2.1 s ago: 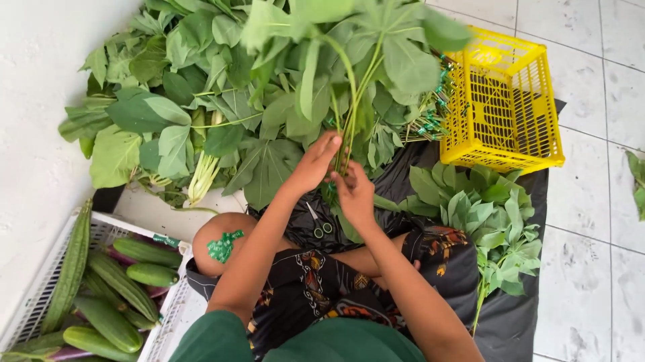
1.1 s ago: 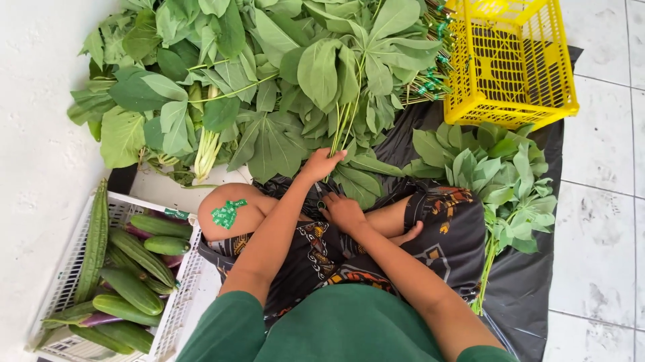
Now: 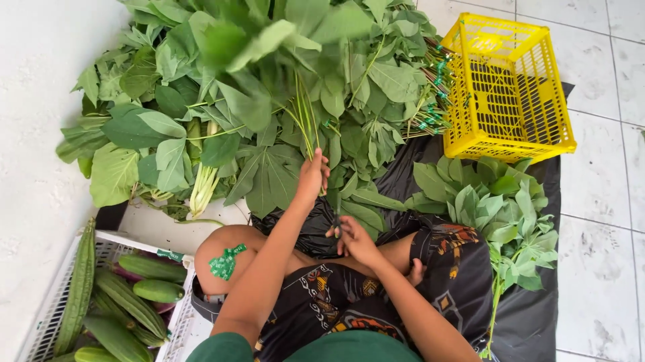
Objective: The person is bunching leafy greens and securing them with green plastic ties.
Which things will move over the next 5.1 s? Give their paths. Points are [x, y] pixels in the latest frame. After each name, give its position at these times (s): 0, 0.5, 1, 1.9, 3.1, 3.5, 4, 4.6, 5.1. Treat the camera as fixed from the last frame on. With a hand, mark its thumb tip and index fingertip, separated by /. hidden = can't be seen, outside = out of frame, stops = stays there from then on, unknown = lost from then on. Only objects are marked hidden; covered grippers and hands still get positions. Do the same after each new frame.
bunch of cassava leaves: [287, 65] [294, 89] [285, 90] [287, 90] [284, 94] [290, 98] [287, 102] [285, 98] [278, 96]
small scissors: [339, 229] [347, 216] [337, 212] [335, 213] [349, 215] [336, 234] stops
green plastic tie: hidden [328, 183] [328, 187] [328, 185] [333, 184] [341, 184] [347, 186] [349, 185] [344, 177]
left hand: [316, 150]/[326, 162] [298, 147]/[330, 153] [291, 151]/[328, 155] [288, 157]/[327, 159] [310, 148]/[331, 160] [326, 159]/[337, 162] [341, 166]/[342, 165] [346, 166]/[347, 166] [339, 160]/[341, 159]
right hand: [340, 229]/[336, 219] [340, 223]/[341, 218] [340, 209]/[331, 219] [329, 210]/[331, 209] [341, 220]/[347, 221] [334, 243]/[330, 240] [339, 187]/[344, 186] [341, 181]/[344, 184] [334, 219]/[332, 213]

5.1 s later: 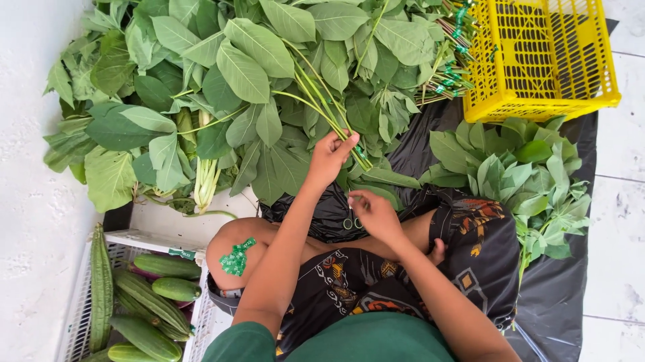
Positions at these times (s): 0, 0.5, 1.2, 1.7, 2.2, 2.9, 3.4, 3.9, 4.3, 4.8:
bunch of cassava leaves: [282, 68] [288, 68] [295, 71] [289, 81] [277, 94] [277, 94] [277, 94] [283, 73] [279, 65] [273, 69]
green plastic tie: [359, 152] [350, 159] [375, 175] [387, 187] [375, 181] [233, 246] stops
left hand: [355, 139]/[356, 136] [350, 141]/[353, 143] [355, 142]/[356, 155] [354, 144]/[322, 142] [360, 196]/[364, 195] [210, 276]/[190, 271] [260, 220]/[248, 219] [330, 142]/[310, 137] [332, 130]/[332, 138] [338, 149]/[334, 162]
right hand: [352, 203]/[349, 196] [360, 160]/[348, 164] [367, 182]/[369, 183] [389, 196]/[380, 196] [386, 187]/[372, 197] [213, 265]/[234, 268] [324, 203]/[329, 204] [367, 176]/[363, 177] [355, 179]/[356, 181] [365, 177]/[361, 180]

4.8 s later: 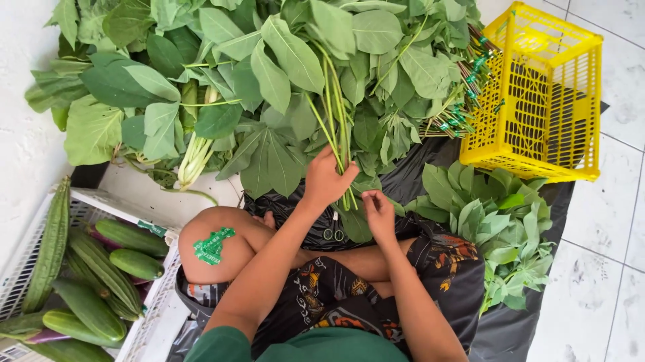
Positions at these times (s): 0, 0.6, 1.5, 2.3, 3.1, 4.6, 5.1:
bunch of cassava leaves: [307, 70] [331, 123] [519, 241] [553, 249] [524, 253] stops
long-stemmed cassava leaf: [178, 104] [178, 104] [178, 104] [178, 104] [178, 104] [178, 104] [190, 122]
left hand: [351, 165]/[343, 177] [381, 202]/[397, 198] [542, 315]/[525, 296] [521, 323]/[525, 306] [331, 148]/[333, 151] [277, 121]/[271, 122] [250, 125]/[258, 118]
right hand: [366, 196]/[361, 198] [418, 252]/[407, 270] [516, 350]/[530, 341] [550, 320]/[556, 317] [401, 229]/[401, 225] [290, 127]/[287, 117] [272, 128]/[274, 123]

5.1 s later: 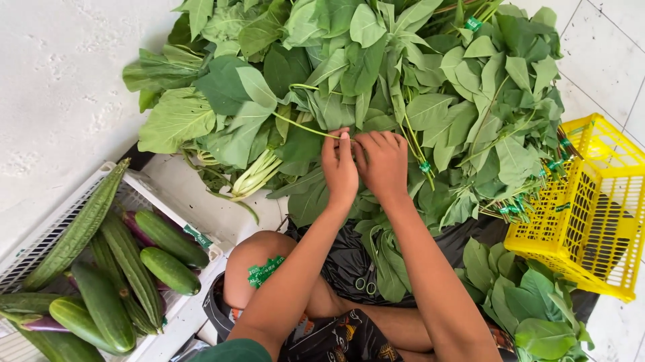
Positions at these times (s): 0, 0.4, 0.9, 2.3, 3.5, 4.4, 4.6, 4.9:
long-stemmed cassava leaf: [272, 113] [243, 120] [246, 101] [300, 85] [306, 84] [318, 58] [297, 52] [343, 69]
bunch of cassava leaves: [353, 75] [366, 73] [377, 73] [357, 93] [360, 85] [365, 67] [369, 40] [380, 55]
bunch of cassava leaves: [398, 101] [398, 101] [398, 101] [411, 97] [437, 98] [519, 164] [559, 168] [530, 122]
left hand: [344, 136]/[351, 131] [326, 139]/[346, 145] [359, 138]/[365, 145] [394, 162]/[391, 165] [398, 161]/[399, 167] [414, 193]/[415, 193] [429, 205]/[440, 202] [405, 179]/[403, 188]
right hand: [356, 144]/[359, 140] [379, 150]/[388, 130] [401, 152]/[397, 145] [417, 154]/[435, 140] [441, 172]/[425, 182] [485, 301]/[478, 301] [523, 303]/[501, 296] [494, 231]/[473, 243]

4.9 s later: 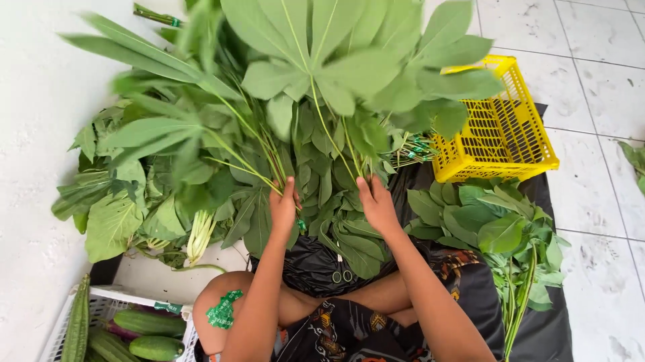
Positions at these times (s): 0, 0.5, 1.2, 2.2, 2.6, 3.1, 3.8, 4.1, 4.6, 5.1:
long-stemmed cassava leaf: [200, 129] [206, 131] [210, 146] stops
bunch of cassava leaves: [232, 101] [251, 108] [249, 132] stops
bunch of cassava leaves: [343, 85] [337, 137] [336, 135] [313, 131] stops
loose cassava leaf sprig: [361, 244] [361, 244] [361, 244] [361, 244] [354, 242] [349, 232] [350, 233] [353, 239] [349, 239] [348, 235]
left hand: [288, 179]/[293, 186] [295, 184]/[289, 175] [347, 209]/[343, 189] [334, 232]/[326, 218] [338, 261]/[328, 252] [342, 238]/[330, 207] [333, 228]/[337, 207] [325, 237]/[328, 248] [338, 254]/[336, 248] [339, 250]/[321, 258]
right hand: [362, 176]/[361, 194] [357, 224]/[368, 217] [365, 218]/[362, 214] [364, 236]/[366, 229] [365, 260]/[366, 253] [370, 267]/[369, 261] [354, 278]/[353, 270] [354, 274]/[350, 267] [348, 272]/[346, 263] [358, 252]/[359, 248]

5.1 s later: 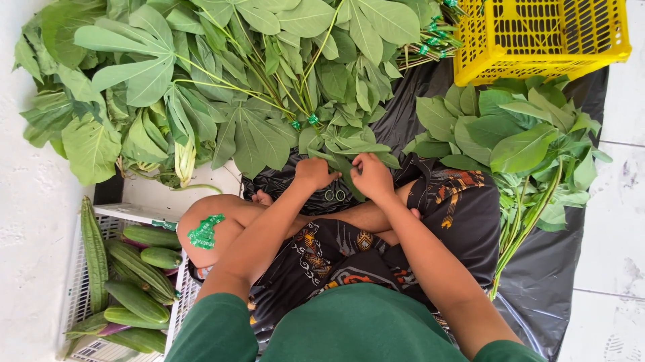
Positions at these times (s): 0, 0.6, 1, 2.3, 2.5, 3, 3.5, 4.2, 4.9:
small scissors: [335, 190] [313, 190] [320, 172] [353, 142] [331, 151] [338, 143] [341, 144] [350, 145] [349, 145]
bunch of cassava leaves: [292, 35] [292, 35] [292, 35] [292, 35] [275, 16] [277, 17] [270, 3] [272, 7] [238, 17]
loose cassava leaf sprig: [348, 156] [348, 163] [358, 155] [329, 157] stops
left hand: [338, 170]/[318, 178] [325, 178]/[313, 180] [326, 154]/[318, 160] [300, 97]/[286, 96] [300, 101]/[281, 94] [300, 107]/[288, 99] [298, 104]/[259, 77] [294, 96]/[301, 110] [279, 95]/[285, 106]
right hand: [354, 171]/[355, 167] [357, 180]/[358, 175] [359, 177]/[357, 174] [348, 148]/[346, 141] [325, 160]/[325, 146] [332, 149]/[333, 145] [341, 154]/[339, 148] [347, 156]/[352, 148] [348, 157]/[355, 146]

